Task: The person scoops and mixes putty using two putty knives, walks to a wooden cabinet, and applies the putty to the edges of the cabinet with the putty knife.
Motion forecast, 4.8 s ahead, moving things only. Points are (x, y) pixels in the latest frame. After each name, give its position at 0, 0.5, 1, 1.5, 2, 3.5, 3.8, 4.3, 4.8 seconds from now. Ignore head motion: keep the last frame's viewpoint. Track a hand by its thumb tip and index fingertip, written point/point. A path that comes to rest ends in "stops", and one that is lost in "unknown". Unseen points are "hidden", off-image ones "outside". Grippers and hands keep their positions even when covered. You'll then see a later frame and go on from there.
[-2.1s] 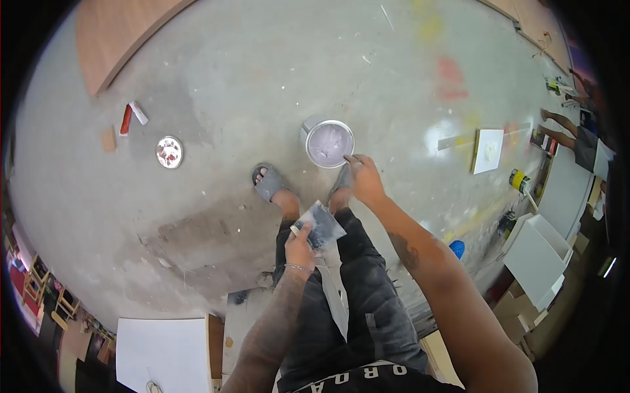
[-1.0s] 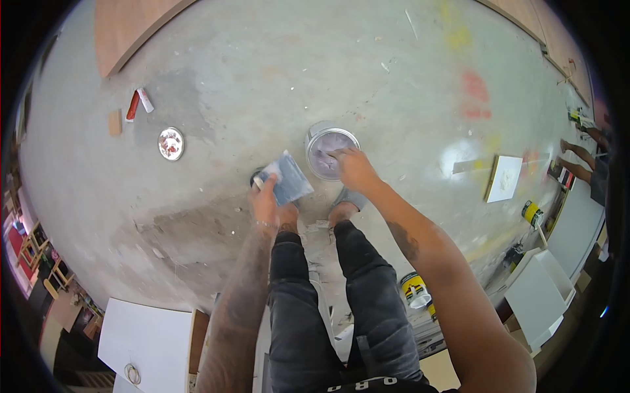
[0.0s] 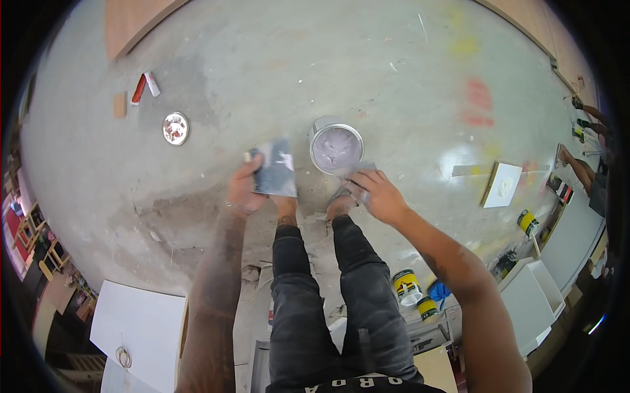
wide metal putty knife with a dark blue-gray blade: (273, 168) (253, 189) (324, 176) (190, 179) (126, 182) hidden hidden hidden hidden
wide metal putty knife with a gray blade: (358, 175) (330, 148) (373, 199) (418, 184) (138, 112) hidden hidden hidden hidden
left hand: (260, 158)/(269, 152) (235, 188)/(242, 180) (310, 155)/(323, 156) (170, 165)/(187, 155) (125, 183)/(128, 171) unknown
right hand: (361, 194)/(346, 182) (329, 159)/(323, 148) (387, 234)/(369, 215) (423, 209)/(411, 200) (142, 114)/(136, 112) unknown

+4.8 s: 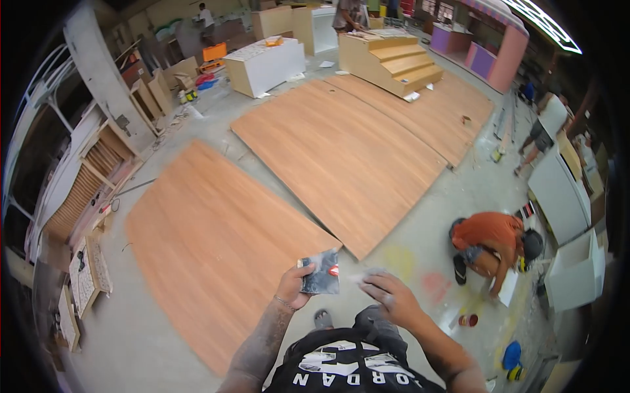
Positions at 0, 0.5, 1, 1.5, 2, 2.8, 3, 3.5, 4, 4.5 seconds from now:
wide metal putty knife with a dark blue-gray blade: (320, 273) (324, 130) (333, 74) (306, 55) (299, 38) (292, 30) (290, 23) (294, 21) (303, 13) (313, 8)
wide metal putty knife with a gray blade: (370, 280) (364, 148) (351, 55) (320, 40) (306, 28) (299, 14) (294, 19) (299, 17) (307, 10) (317, 11)
left hand: (314, 265)/(325, 259) (318, 126)/(320, 127) (323, 67)/(329, 73) (301, 52)/(303, 55) (297, 36)/(300, 38) (290, 30)/(291, 30) (287, 22)/(290, 24) (293, 21)/(294, 22) (301, 12)/(304, 13) (311, 9)/(313, 7)
right hand: (382, 300)/(363, 285) (373, 152)/(368, 145) (363, 60)/(359, 50) (327, 43)/(319, 39) (311, 31)/(305, 27) (304, 14)/(301, 12) (297, 21)/(292, 18) (302, 17)/(298, 17) (308, 12)/(305, 9) (319, 10)/(317, 10)

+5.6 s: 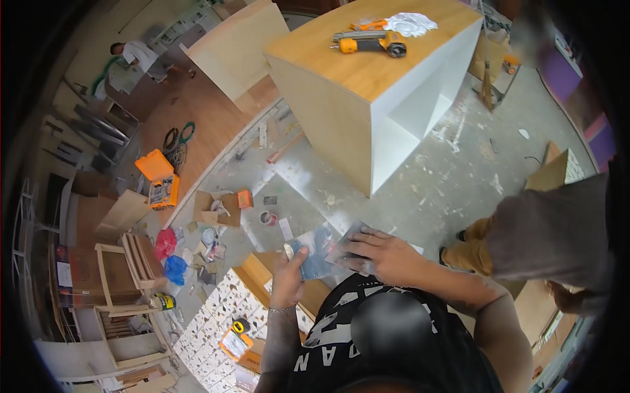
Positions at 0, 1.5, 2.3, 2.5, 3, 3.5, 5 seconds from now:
wide metal putty knife with a dark blue-gray blade: (316, 253) (300, 151) (283, 155) (287, 149) (288, 123) (298, 158) (374, 150)
wide metal putty knife with a gray blade: (352, 247) (289, 147) (288, 143) (291, 140) (338, 169) (329, 130) (419, 148)
left hand: (305, 248)/(308, 237) (292, 146)/(306, 146) (278, 147)/(287, 145) (281, 140)/(289, 139) (276, 124)/(289, 120) (287, 159)/(299, 155) (365, 138)/(377, 140)
right hand: (364, 267)/(342, 259) (292, 167)/(276, 149) (293, 159)/(282, 146) (298, 157)/(285, 142) (343, 171)/(343, 161) (333, 133)/(349, 120) (420, 174)/(411, 155)

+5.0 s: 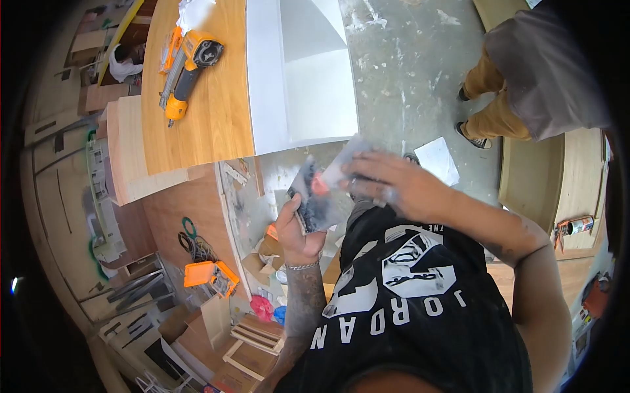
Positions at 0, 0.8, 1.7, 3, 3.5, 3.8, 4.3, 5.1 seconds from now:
wide metal putty knife with a dark blue-gray blade: (309, 196) (327, 184) (363, 172) (337, 148) (320, 45) outside outside outside
wide metal putty knife with a gray blade: (349, 165) (366, 166) (440, 156) (429, 128) (429, 97) outside outside outside
left hand: (288, 200)/(301, 178) (312, 186)/(318, 167) (336, 195)/(355, 179) (327, 155)/(338, 138) (292, 37)/(315, 16) outside outside outside
right hand: (378, 199)/(348, 190) (405, 172)/(381, 136) (469, 122)/(429, 105) (446, 170)/(429, 122) (432, 107)/(416, 88) outside outside outside

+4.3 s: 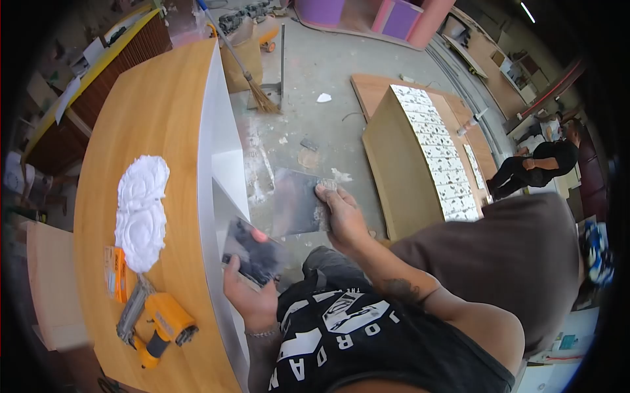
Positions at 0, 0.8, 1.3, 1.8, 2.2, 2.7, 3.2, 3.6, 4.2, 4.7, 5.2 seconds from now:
wide metal putty knife with a dark blue-gray blade: (254, 253) (233, 115) (217, 125) (205, 117) (196, 107) (205, 109) (211, 107) (212, 93) (221, 64) (230, 58) (231, 59)
wide metal putty knife with a gray blade: (300, 202) (233, 104) (209, 119) (199, 111) (189, 103) (199, 103) (210, 98) (210, 88) (215, 65) (223, 59) (224, 59)
left hand: (234, 259)/(234, 236) (219, 111)/(213, 113) (209, 117)/(199, 129) (199, 109)/(188, 117) (190, 97)/(178, 107) (201, 100)/(188, 111) (199, 102)/(194, 107) (203, 87)/(196, 94) (218, 57)/(207, 67) (227, 50)/(217, 62) (229, 51)/(218, 62)
right hand: (310, 196)/(301, 194) (234, 77)/(229, 83) (211, 71)/(209, 75) (201, 81)/(207, 70) (223, 83)/(221, 81) (211, 70)/(211, 72) (251, 119)/(252, 119) (220, 55)/(226, 50) (227, 33)/(225, 35) (218, 40)/(216, 41) (220, 38)/(221, 37)

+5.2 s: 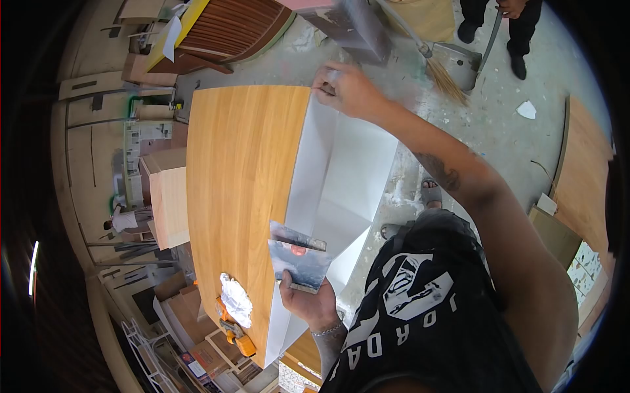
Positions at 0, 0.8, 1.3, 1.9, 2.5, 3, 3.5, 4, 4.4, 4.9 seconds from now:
wide metal putty knife with a dark blue-gray blade: (299, 265) (300, 266) (304, 244) (296, 233) (310, 254) (307, 240) (318, 237) (325, 207) (323, 194) (324, 132)
wide metal putty knife with a gray blade: (298, 237) (300, 237) (304, 213) (338, 229) (312, 247) (324, 211) (326, 215) (364, 216) (331, 167) (363, 66)
left hand: (286, 275)/(283, 253) (286, 274)/(285, 254) (287, 255)/(286, 233) (311, 263)/(296, 243) (302, 243)/(310, 226) (289, 237)/(298, 221) (300, 230)/(312, 213) (336, 239)/(332, 224) (309, 192)/(323, 178) (293, 120)/(303, 116)
right hand: (318, 91)/(321, 85) (329, 114)/(338, 82) (344, 178)/(329, 184) (351, 204)/(345, 204) (340, 266)/(314, 262) (359, 233)/(331, 233) (360, 241)/(326, 233) (368, 179)/(346, 188) (364, 180)/(337, 134) (398, 88)/(365, 81)

